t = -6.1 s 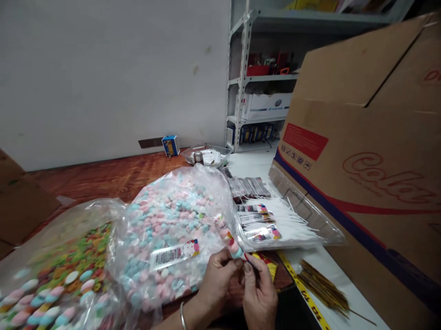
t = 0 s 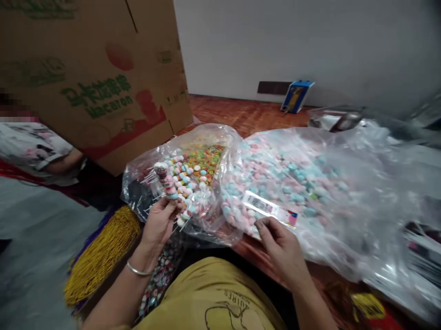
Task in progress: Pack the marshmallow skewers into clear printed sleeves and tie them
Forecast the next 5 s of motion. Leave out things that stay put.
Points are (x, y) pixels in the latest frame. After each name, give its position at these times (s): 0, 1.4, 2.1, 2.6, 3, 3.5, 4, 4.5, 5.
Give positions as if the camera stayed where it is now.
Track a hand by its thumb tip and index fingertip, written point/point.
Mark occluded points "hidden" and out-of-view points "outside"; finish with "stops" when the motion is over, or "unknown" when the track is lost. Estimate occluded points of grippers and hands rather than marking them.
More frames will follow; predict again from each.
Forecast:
marshmallow skewer in printed sleeve: (167, 184) (252, 194) (273, 206) (276, 208) (282, 214) (310, 240) (308, 237) (302, 221) (286, 262)
left hand: (180, 199)/(176, 199) (258, 210)/(253, 212) (279, 230)/(271, 227) (281, 233)/(274, 229) (285, 237)/(280, 239) (278, 235)/(288, 240) (284, 237)/(291, 238) (300, 236)/(289, 235) (297, 246)/(290, 248)
right hand: (256, 223)/(256, 233) (275, 213)/(273, 211) (334, 302)/(326, 295) (319, 287)/(314, 293) (313, 283)/(307, 287) (291, 251)/(287, 256) (290, 247)/(287, 251) (290, 242)/(287, 234) (289, 249)/(286, 255)

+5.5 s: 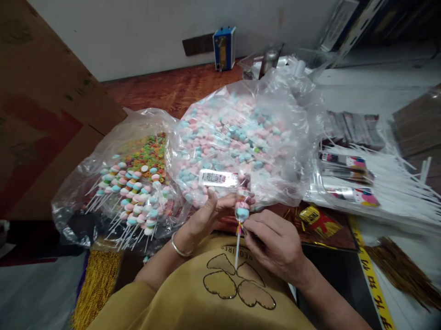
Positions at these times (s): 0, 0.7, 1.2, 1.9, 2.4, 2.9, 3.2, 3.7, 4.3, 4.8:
marshmallow skewer in printed sleeve: (243, 202) (250, 237) (128, 277) hidden hidden hidden hidden hidden hidden hidden
clear printed sleeve: (220, 179) (220, 179) (216, 181) (222, 178) (224, 179) (228, 182) (230, 184) (229, 180) (234, 185) (234, 181)
left hand: (214, 191)/(255, 215) (238, 235)/(245, 229) (127, 274)/(119, 281) (200, 206)/(200, 203) (234, 175)/(234, 174) (233, 176)/(231, 183) (230, 175)/(228, 183) (220, 172)/(220, 179) (225, 173)/(221, 183) (236, 181)/(232, 182)
right hand: (249, 226)/(242, 231) (226, 220)/(225, 215) (224, 183)/(226, 183) (237, 173)/(238, 178) (242, 177)/(241, 173) (242, 181)/(247, 194) (244, 180)/(253, 197) (252, 188)/(247, 182) (244, 192)/(236, 184) (245, 192)/(237, 185)

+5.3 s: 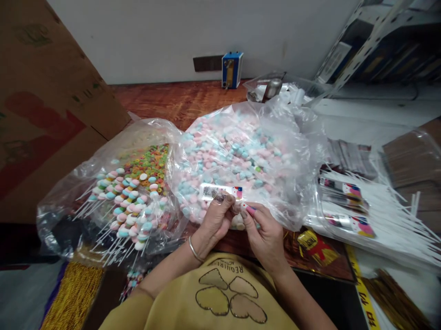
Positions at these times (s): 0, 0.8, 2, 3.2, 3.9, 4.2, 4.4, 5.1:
clear printed sleeve: (236, 204) (227, 204) (63, 259) (57, 256) (113, 218) (121, 214) (128, 210) (143, 201)
pastel marshmallow skewer: hidden hidden hidden hidden (149, 189) (143, 211) (151, 213) (174, 211)
left hand: (236, 197)/(230, 200) (227, 189)/(228, 198) (34, 251)/(53, 257) (22, 253)/(48, 254) (99, 215)/(96, 218) (106, 205)/(109, 211) (113, 200)/(118, 206) (134, 191)/(136, 196)
right hand: (244, 214)/(237, 211) (230, 216)/(225, 208) (159, 205)/(165, 209) (102, 214)/(107, 216) (167, 198)/(171, 203) (172, 221)/(168, 220) (180, 226)/(176, 225) (206, 235)/(198, 226)

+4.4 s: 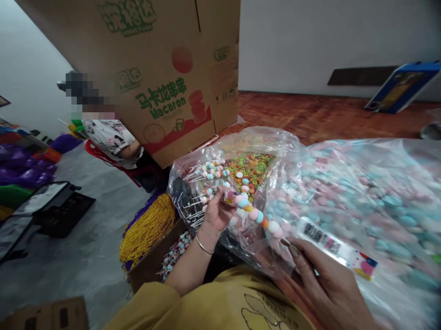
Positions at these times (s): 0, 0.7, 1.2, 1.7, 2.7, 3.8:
clear printed sleeve: (229, 197) (246, 198) (262, 206) (301, 225) (352, 245) (371, 259)
pastel marshmallow skewer: (256, 215) (278, 229) (288, 234) (315, 247) (355, 252) (373, 263)
left hand: (223, 183)/(224, 189) (244, 185)/(241, 189) (264, 195)/(259, 198) (302, 197)/(302, 202) (414, 282)/(384, 285) (420, 314)/(417, 306)
right hand: (292, 254)/(280, 245) (319, 288)/(309, 268) (329, 287)/(313, 275) (339, 300)/(328, 284) (366, 307)/(348, 295) (405, 319)/(380, 312)

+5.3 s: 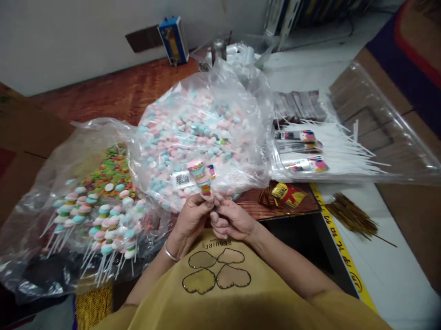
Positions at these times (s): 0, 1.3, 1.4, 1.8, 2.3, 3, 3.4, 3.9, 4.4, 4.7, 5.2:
clear printed sleeve: (201, 177) (242, 186) (240, 187) (240, 183) (227, 167) (224, 166) (213, 225) (217, 228) (216, 221) (124, 253) hidden
pastel marshmallow skewer: (201, 179) (241, 187) (239, 187) (239, 183) (226, 168) (223, 167) (213, 225) (217, 226) (216, 220) (121, 254) hidden
gold twist tie: hidden hidden hidden (222, 198) (220, 187) (217, 186) (219, 194) hidden hidden hidden hidden
left hand: (215, 200)/(214, 201) (215, 203)/(223, 204) (217, 205)/(227, 201) (216, 197)/(225, 191) (220, 188)/(222, 189) (217, 189)/(223, 187) (210, 198)/(219, 200) (213, 212)/(227, 213) (220, 226)/(228, 195) (142, 240)/(144, 232) unknown
right hand: (213, 204)/(215, 217) (236, 189)/(236, 199) (236, 192)/(235, 201) (225, 203)/(220, 199) (222, 192)/(222, 188) (220, 196)/(216, 190) (224, 199)/(225, 203) (221, 216)/(221, 222) (209, 216)/(208, 219) (182, 214)/(178, 210) (209, 172)/(211, 164)

